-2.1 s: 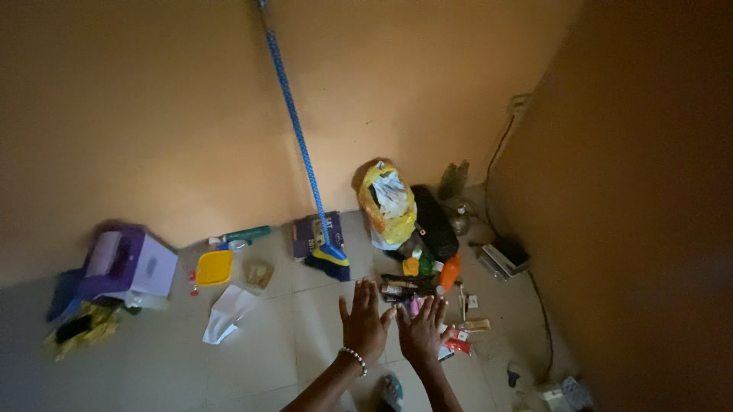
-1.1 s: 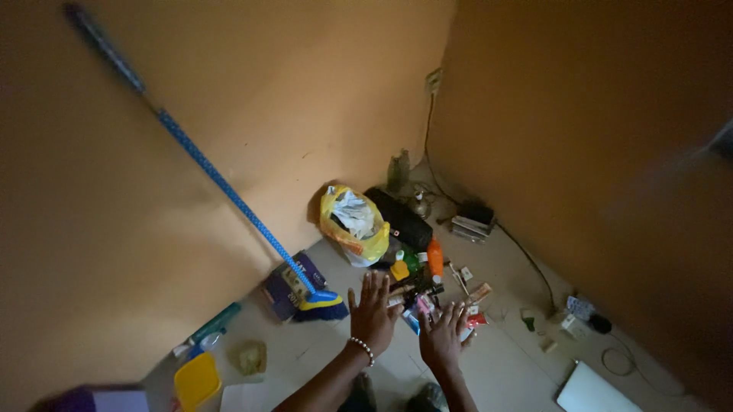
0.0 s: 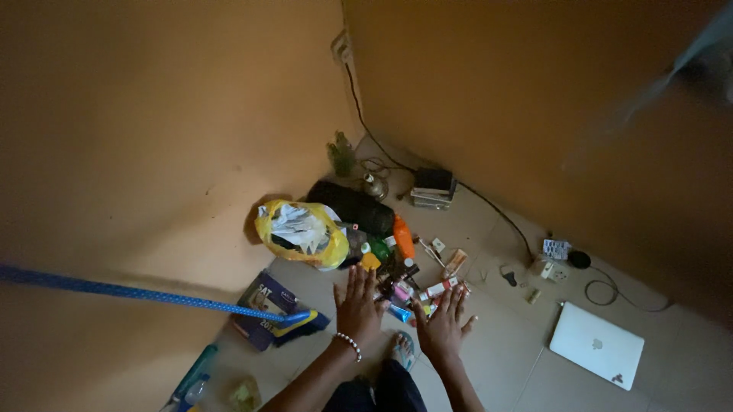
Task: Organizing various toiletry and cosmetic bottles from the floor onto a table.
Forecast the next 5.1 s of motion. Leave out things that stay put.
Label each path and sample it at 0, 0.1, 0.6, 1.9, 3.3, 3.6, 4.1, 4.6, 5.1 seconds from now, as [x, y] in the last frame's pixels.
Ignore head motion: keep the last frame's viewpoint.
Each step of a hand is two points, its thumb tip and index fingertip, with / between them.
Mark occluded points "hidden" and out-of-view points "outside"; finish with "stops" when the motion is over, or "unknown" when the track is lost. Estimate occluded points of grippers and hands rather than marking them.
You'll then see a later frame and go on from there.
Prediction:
yellow rectangular case: [369, 262] [369, 262] [369, 262] [369, 262] [370, 267] [382, 274] [390, 277] [393, 276] [397, 276]
orange pump bottle: [403, 238] [403, 238] [403, 238] [403, 238] [403, 238] [403, 238] [403, 238] [403, 238] [385, 216]
left hand: [386, 303]/[370, 268] [385, 300]/[371, 265] [376, 314]/[366, 278] [367, 274]/[358, 259] [380, 274]/[367, 258] [379, 272]/[369, 263] [373, 254]/[361, 253] [399, 224]/[384, 222] [391, 227]/[387, 225]
right hand: [415, 304]/[453, 286] [417, 303]/[454, 287] [413, 315]/[447, 303] [375, 284]/[392, 272] [381, 268]/[381, 266] [383, 280]/[386, 268] [392, 273]/[393, 271] [395, 271]/[395, 271] [398, 271]/[398, 271]

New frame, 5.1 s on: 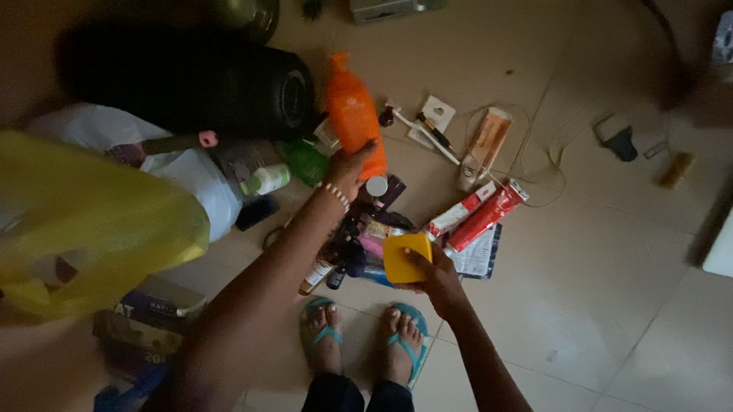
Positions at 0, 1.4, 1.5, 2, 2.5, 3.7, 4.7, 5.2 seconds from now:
yellow rectangular case: [407, 257] [398, 316] [400, 316] [393, 313] [393, 313] outside hidden hidden
orange pump bottle: [355, 120] [401, 314] [399, 329] [399, 323] [406, 319] hidden hidden hidden
white bottle with green cap: [267, 180] [267, 180] [267, 180] [266, 196] [271, 199] hidden hidden hidden
left hand: [373, 143]/[364, 138] [373, 346]/[381, 310] [359, 325]/[367, 296] [283, 193]/[248, 169] [277, 196]/[270, 175] outside unknown
right hand: [408, 251]/[407, 243] [411, 309]/[399, 290] [411, 309]/[400, 291] [406, 306]/[397, 288] [408, 308]/[397, 288] outside unknown

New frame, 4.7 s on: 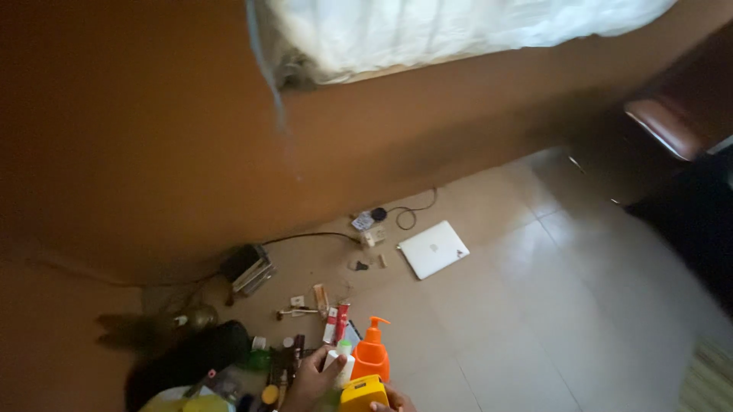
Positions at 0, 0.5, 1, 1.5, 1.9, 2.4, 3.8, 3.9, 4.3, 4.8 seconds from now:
yellow rectangular case: [363, 396] [407, 401] outside outside outside [558, 397] [659, 336] [671, 332] [708, 328] [728, 310]
orange pump bottle: [370, 363] [419, 371] [480, 388] [535, 398] [557, 402] [580, 376] [681, 319] [693, 314] [728, 312] outside
white bottle with green cap: [338, 368] [386, 377] [463, 391] [536, 402] [567, 396] [601, 344] [732, 264] outside outside outside
left hand: [344, 357]/[344, 354] [396, 359]/[395, 356] [459, 372]/[457, 368] [526, 376]/[517, 373] [555, 373]/[544, 371] [594, 337]/[578, 338] [709, 273]/[686, 278] [726, 271]/[703, 276] outside/[730, 274] outside
right hand: [371, 401]/[366, 382] [417, 407]/[414, 386] outside/[471, 398] outside/[523, 406] outside/[543, 409] [576, 400]/[566, 383] [681, 338]/[665, 327] [695, 335]/[678, 323] outside/[713, 320] outside/[731, 305]

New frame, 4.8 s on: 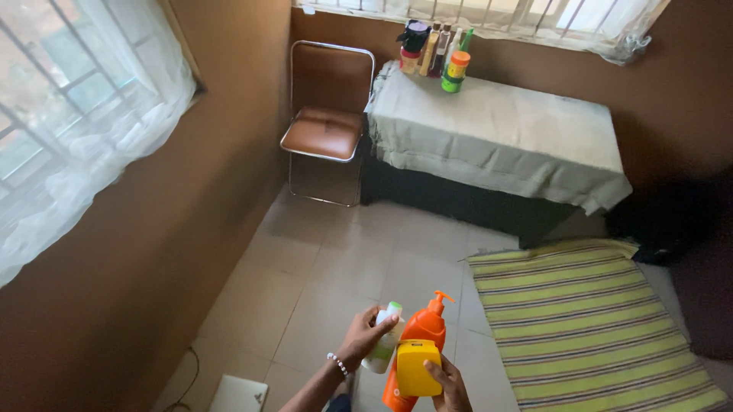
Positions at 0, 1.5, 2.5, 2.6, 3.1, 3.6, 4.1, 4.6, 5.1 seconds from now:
yellow rectangular case: [419, 367] [424, 238] [452, 183] [450, 178] [444, 145] [441, 122] [454, 107] [470, 88] [465, 94]
orange pump bottle: [421, 336] [427, 217] [452, 166] [451, 161] [446, 130] [444, 109] [456, 96] [470, 78] [465, 84]
white bottle with green cap: [384, 339] [397, 201] [430, 156] [429, 152] [427, 112] [425, 84] [430, 94] [434, 110] [432, 112]
left hand: [396, 317]/[393, 317] [409, 182]/[406, 193] [439, 140]/[435, 150] [439, 135]/[435, 146] [436, 98]/[433, 109] [433, 71]/[431, 83] [439, 82]/[432, 90] [444, 99]/[432, 105] [436, 103]/[427, 104]
right hand: [429, 361]/[421, 349] [433, 229]/[428, 229] [459, 169]/[452, 179] [457, 165]/[451, 175] [452, 134]/[446, 142] [449, 113]/[444, 120] [461, 98]/[456, 105] [475, 78]/[468, 89] [471, 81]/[463, 97]

